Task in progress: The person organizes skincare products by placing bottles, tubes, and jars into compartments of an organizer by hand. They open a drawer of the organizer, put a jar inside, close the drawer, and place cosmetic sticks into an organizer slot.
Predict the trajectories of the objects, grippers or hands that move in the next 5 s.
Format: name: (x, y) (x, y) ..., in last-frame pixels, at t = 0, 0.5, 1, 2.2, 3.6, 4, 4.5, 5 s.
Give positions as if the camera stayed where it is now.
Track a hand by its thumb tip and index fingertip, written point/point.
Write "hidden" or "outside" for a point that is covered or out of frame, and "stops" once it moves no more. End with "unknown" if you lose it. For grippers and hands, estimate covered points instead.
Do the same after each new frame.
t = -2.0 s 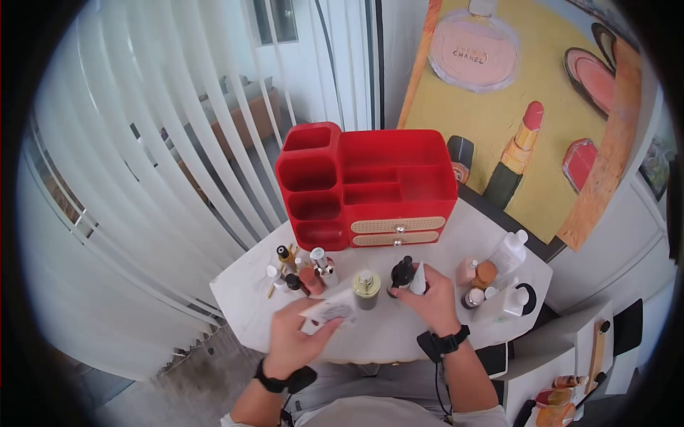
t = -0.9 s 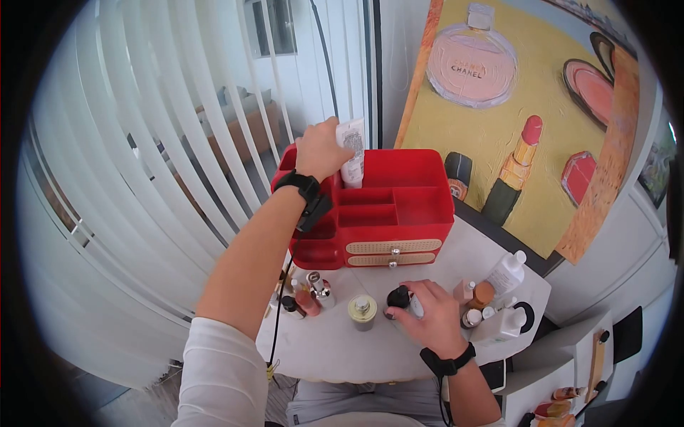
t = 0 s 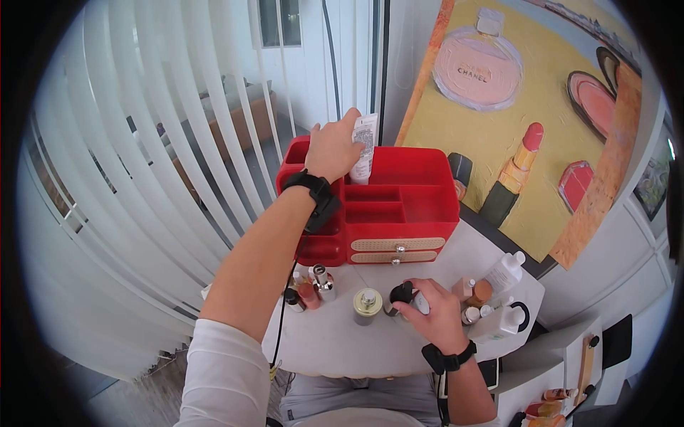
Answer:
dark blue bottle with gold top: (367, 305) (367, 305) (367, 305) (375, 174) (379, 152) stops
tall black bottle: (400, 296) (401, 296) (401, 296) (417, 267) (395, 147) stops
small white tube: (421, 302) (421, 303) (419, 301) (431, 283) (410, 158) (415, 161) (448, 125) (429, 143)
red bottle with silver cap: (324, 283) (324, 283) (324, 283) (324, 283) (324, 283) (331, 287) (419, 151) (411, 163)
left hand: (358, 146)/(355, 120) (358, 152)/(354, 111) (358, 306)/(376, 271) (378, 160)/(378, 133) (294, 245)/(303, 225) (326, 282)/(327, 279) (412, 148)/(415, 141) (403, 159)/(407, 154)
right hand: (397, 304)/(409, 284) (397, 309)/(411, 283) (395, 309)/(409, 284) (404, 283)/(422, 257) (405, 163)/(412, 134) (409, 167)/(418, 140) (436, 130)/(456, 111) (427, 147)/(433, 131)

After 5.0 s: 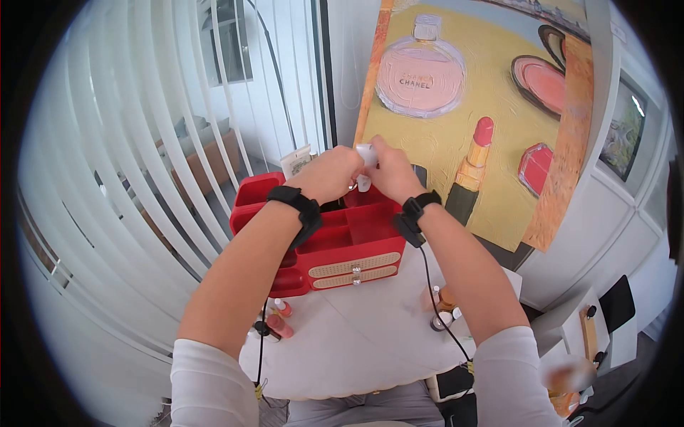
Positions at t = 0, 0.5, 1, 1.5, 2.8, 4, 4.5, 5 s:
small white bottle with silver collar: (243, 324) (243, 324) (243, 324) (249, 331) (300, 209) stops
pale bottle with black cap: (265, 330) (265, 330) (265, 330) (264, 332) (317, 208) (321, 213) stops
amber dropper bottle with black cap: (251, 305) (251, 305) (251, 305) (251, 305) (251, 305) (266, 319) (295, 224) (306, 233)
pair of small white-capped bottles: (279, 307) (279, 307) (279, 307) (279, 307) (279, 307) (287, 317) (328, 235) (331, 232)
left hand: (344, 183)/(348, 177) (333, 178)/(343, 158) (222, 292)/(218, 272) (265, 343)/(255, 323) (301, 214)/(302, 190) (278, 326)/(277, 316) (304, 234)/(306, 220) (321, 244)/(319, 226)
right hand: (367, 167)/(370, 150) (362, 184)/(360, 159) (369, 190)/(377, 166) (266, 343)/(264, 323) (316, 209)/(320, 196) (282, 325)/(285, 311) (316, 237)/(321, 219) (329, 234)/(331, 222)

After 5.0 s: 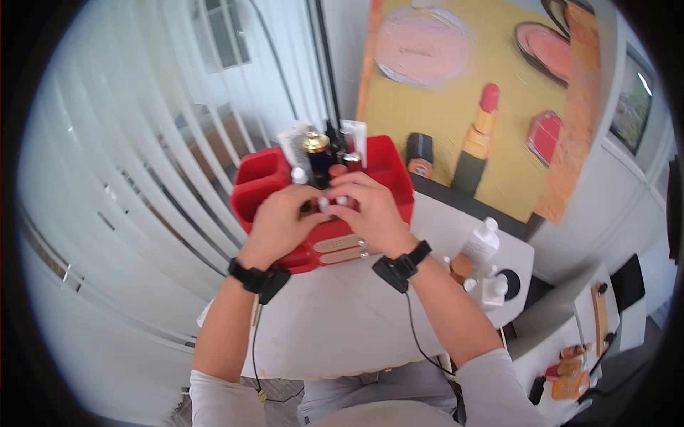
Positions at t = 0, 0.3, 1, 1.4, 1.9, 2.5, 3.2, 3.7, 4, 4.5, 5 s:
square white bottle: (493, 290) (493, 290) (493, 290) (485, 308) (425, 301) (336, 290) (294, 281) stops
clear rectangular bottle: hidden hidden hidden hidden (478, 311) (462, 316) (412, 286) (377, 145) (374, 149) stops
pink bottle with silver pump: (441, 268) (441, 268) (441, 268) (441, 268) (441, 268) (441, 268) (441, 268) (441, 268) (441, 268) (441, 268) (398, 160)
left hand: (323, 218)/(320, 200) (321, 243)/(322, 231) (437, 291)/(435, 242) (398, 307)/(401, 268) (416, 332)/(413, 286) (353, 310)/(341, 278) (313, 301)/(295, 271) stops
right hand: (330, 207)/(332, 195) (342, 269)/(342, 255) (449, 339)/(476, 320) (469, 321)/(499, 289) (414, 317)/(433, 284) (455, 333)/(463, 307) (405, 299)/(408, 277) (385, 148)/(383, 132) (383, 148)/(385, 126) (442, 263)/(441, 247) (413, 173)/(411, 148)

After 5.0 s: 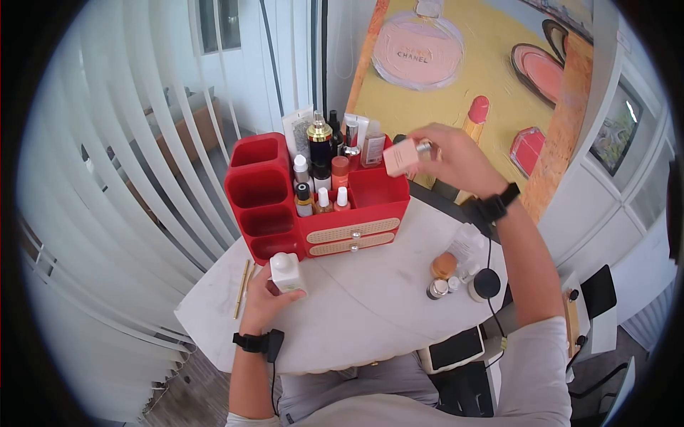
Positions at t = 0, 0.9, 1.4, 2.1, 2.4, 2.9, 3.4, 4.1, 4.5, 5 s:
pink bottle with silver pump: (404, 157) (385, 153) stops
dark jar with silver lid: (437, 288) (437, 288) (408, 244) (365, 158) stops
orange jar: (444, 266) (444, 266) (444, 266) (444, 266) (444, 266) (444, 266) (444, 266) (399, 224) (385, 177) (385, 178)
large white lotion bottle: (466, 246) (466, 246) (466, 246) (466, 246) (466, 246) (466, 246) (459, 235) (468, 226) stops
right hand: (417, 171)/(416, 147) (421, 245)/(414, 237) (418, 256)/(413, 233) (373, 162)/(370, 155) (388, 186)/(388, 183) (482, 257)/(494, 239) (461, 244)/(468, 222) (402, 241)/(410, 206) (384, 186)/(387, 161) (445, 250)/(438, 238)

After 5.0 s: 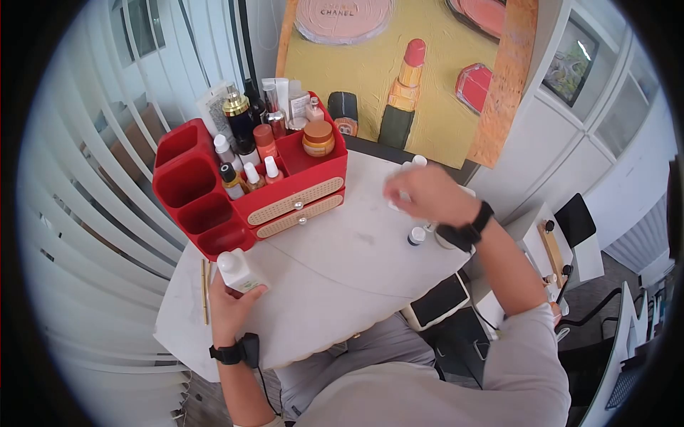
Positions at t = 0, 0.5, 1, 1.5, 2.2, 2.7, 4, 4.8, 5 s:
small blue jar with white lid: (417, 236) (347, 187) (315, 167) (288, 150) (288, 150) (288, 150) hidden hidden hidden
tiny clear bottle with white cap: hidden hidden hidden hidden (387, 176) (332, 145) hidden (335, 145) (335, 145)
large white lotion bottle: (413, 171) (413, 171) (413, 171) (413, 171) (413, 171) (413, 171) (305, 119) (303, 132) (303, 132)
right hand: (400, 202)/(389, 190) (353, 202)/(350, 177) (302, 159)/(290, 145) (372, 158)/(367, 157) (380, 188)/(382, 175) (337, 148)/(331, 136) (308, 116)/(320, 82) (334, 171)/(336, 149) (314, 231)/(305, 215)

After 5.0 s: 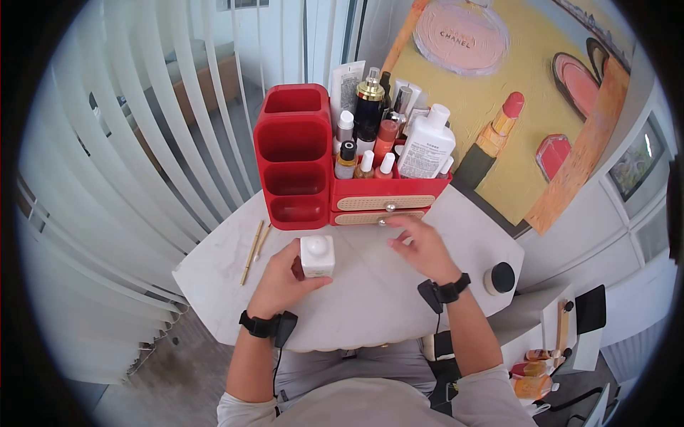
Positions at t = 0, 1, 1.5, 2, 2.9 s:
square white bottle: (316, 257) (410, 245) (400, 242) hidden hidden
jar with black lid: (499, 279) (499, 279) (499, 279) (499, 279) (400, 240)
lower red drawer with woven front: (377, 219) (401, 271) (387, 258) (387, 217) hidden
upper red drawer with woven front: (386, 203) (386, 203) (386, 203) (387, 203) (384, 269)
left hand: (331, 280)/(319, 248) (399, 269)/(399, 229) (391, 248)/(387, 223) (400, 231)/(396, 204) (402, 306)/(407, 280)
right hand: (394, 236)/(392, 219) (397, 303)/(398, 281) (391, 287)/(392, 262) (399, 262)/(399, 231) (392, 260)/(399, 213)

